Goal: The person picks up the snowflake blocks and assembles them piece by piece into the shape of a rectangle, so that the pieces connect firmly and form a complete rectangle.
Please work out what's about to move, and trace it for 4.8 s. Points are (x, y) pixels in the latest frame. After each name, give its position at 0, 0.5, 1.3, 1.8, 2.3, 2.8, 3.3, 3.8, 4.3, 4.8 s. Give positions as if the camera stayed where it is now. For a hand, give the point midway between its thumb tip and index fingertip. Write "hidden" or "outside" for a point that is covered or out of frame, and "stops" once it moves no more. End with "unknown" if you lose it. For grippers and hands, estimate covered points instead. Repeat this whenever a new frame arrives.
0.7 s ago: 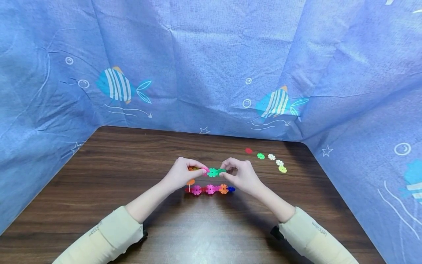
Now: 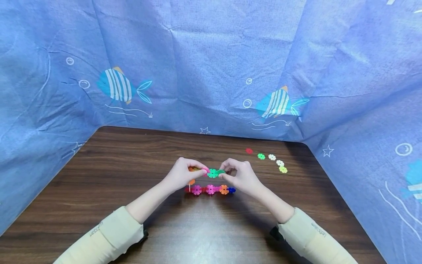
yellow snowflake block: (284, 169) (284, 169) (284, 169) (283, 169) (283, 168) (282, 169) (284, 169) (283, 165) (273, 157) (257, 156)
right hand: (220, 175) (232, 168) (277, 162) (285, 166) (284, 170) (283, 170) (284, 170) (283, 165) (273, 157) (257, 156)

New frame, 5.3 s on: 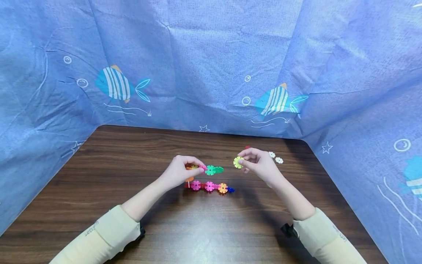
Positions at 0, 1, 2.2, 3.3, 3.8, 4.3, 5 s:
yellow snowflake block: (238, 162) (227, 173) (224, 176) (221, 172) stops
left hand: (204, 171) (207, 172) (213, 177) (210, 174) stops
right hand: (239, 160) (226, 171) (222, 173) (242, 161) (265, 152) (276, 155) (279, 159)

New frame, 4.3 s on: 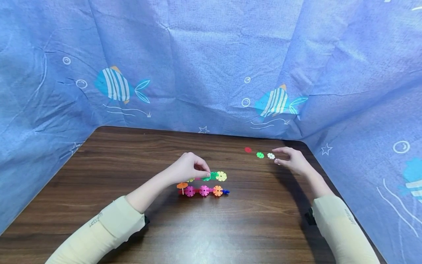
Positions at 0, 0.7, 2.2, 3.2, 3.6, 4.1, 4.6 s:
white snowflake block: (278, 161) (278, 161) (270, 158) (248, 160) (238, 167) (230, 174) (228, 176)
right hand: (276, 157) (279, 160) (270, 158) (246, 160) (236, 168) (227, 175) (227, 177)

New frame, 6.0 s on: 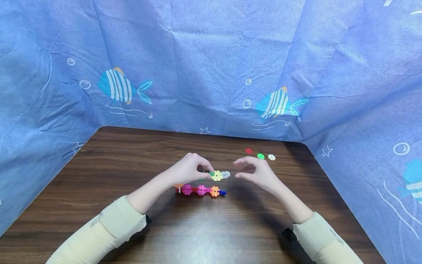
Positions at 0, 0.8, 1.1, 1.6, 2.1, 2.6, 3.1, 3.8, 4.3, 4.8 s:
multicolored snowflake block frame: (199, 184) (197, 184) (197, 184) (197, 185) (196, 184) (189, 182) (185, 175) (191, 172) (198, 179) (203, 186)
dark green snowflake block: (212, 174) (209, 175) (209, 175) (210, 176) (207, 176) (197, 169) (184, 162) (185, 159) (191, 165) (195, 170)
yellow snowflake block: (217, 176) (215, 177) (215, 178) (215, 179) (213, 179) (203, 171) (191, 162) (191, 158) (194, 159) (197, 164)
white snowflake block: (226, 175) (224, 177) (224, 178) (224, 179) (222, 179) (212, 170) (199, 158) (198, 154) (197, 153) (199, 156)
left hand: (213, 178) (211, 178) (211, 179) (211, 180) (209, 180) (198, 172) (185, 165) (186, 161) (190, 165) (194, 170)
right hand: (235, 170) (249, 158) (250, 155) (252, 155) (251, 156) (249, 154) (249, 157) (250, 160) (249, 156) (241, 150)

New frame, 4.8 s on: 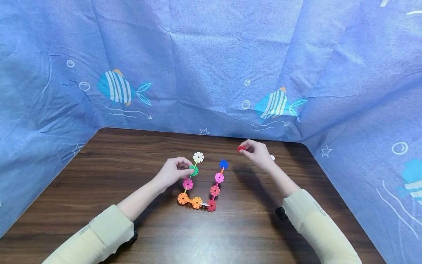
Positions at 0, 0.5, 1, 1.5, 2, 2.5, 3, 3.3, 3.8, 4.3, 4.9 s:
multicolored snowflake block frame: (202, 186) (209, 190) (212, 192) (212, 193) (213, 195) (214, 195) (216, 194) (215, 193) stops
dark green snowflake block: (194, 171) (199, 175) (202, 176) (202, 177) (201, 181) (201, 181) (203, 182) (202, 180) (200, 180) stops
yellow snowflake block: (196, 164) (200, 167) (202, 169) (203, 170) (201, 173) (202, 173) (202, 175) (201, 174) stops
white snowflake block: (198, 157) (201, 160) (203, 162) (203, 163) (201, 166) (202, 166) (201, 167) (200, 166) stops
red snowflake block: (242, 149) (227, 155) (218, 161) (213, 163) (209, 165) (209, 165) (209, 165) (208, 164) (207, 165) stops
left hand: (193, 171) (198, 169) (200, 169) (200, 168) (199, 166) (199, 167) (200, 168) (200, 166) stops
right hand: (240, 150) (226, 157) (217, 163) (211, 165) (209, 168) (208, 168) (208, 168) (209, 166) (225, 163) (247, 158) (261, 158)

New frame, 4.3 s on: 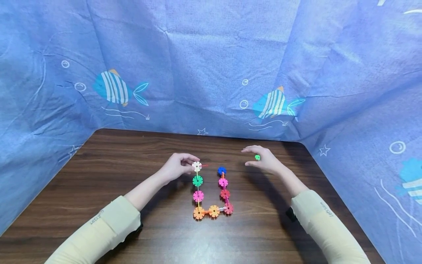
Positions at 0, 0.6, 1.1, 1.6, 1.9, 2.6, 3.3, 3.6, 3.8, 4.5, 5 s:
light green snowflake block: (258, 157) (258, 157) (258, 157) (258, 158) (256, 159) (248, 151) (234, 151) (226, 154) (222, 158) (212, 163) (209, 167)
right hand: (245, 158) (260, 158) (260, 158) (260, 160) (259, 159) (250, 151) (236, 150) (228, 155) (223, 158) (214, 164) (210, 166)

